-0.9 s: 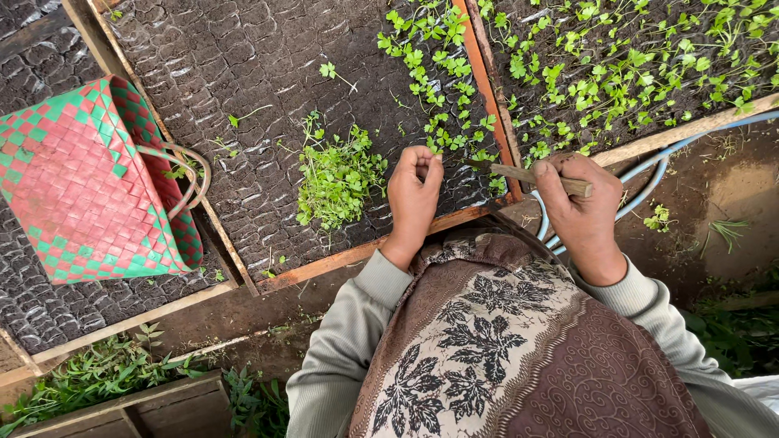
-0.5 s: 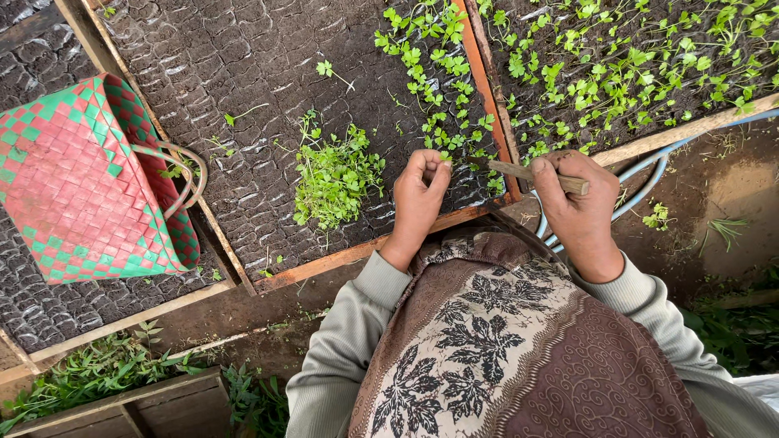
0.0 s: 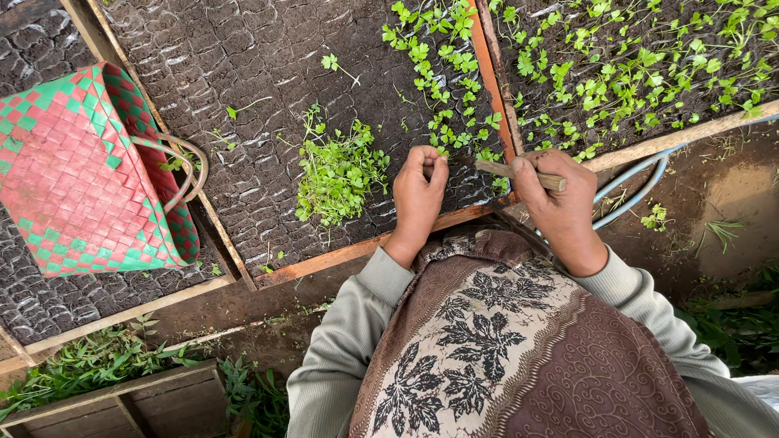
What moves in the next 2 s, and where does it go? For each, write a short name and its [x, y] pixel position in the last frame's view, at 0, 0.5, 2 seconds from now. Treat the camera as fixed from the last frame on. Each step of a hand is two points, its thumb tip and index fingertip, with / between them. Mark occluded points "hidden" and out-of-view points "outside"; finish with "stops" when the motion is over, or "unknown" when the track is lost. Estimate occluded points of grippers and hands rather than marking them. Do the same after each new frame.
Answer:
wooden planting stick: [519, 174] [537, 170] [524, 184]
left hand: [441, 158]/[438, 158] [303, 133]/[304, 127] [438, 193]/[433, 189]
right hand: [519, 158]/[523, 171] [540, 152]/[559, 192] [522, 170]/[527, 188]

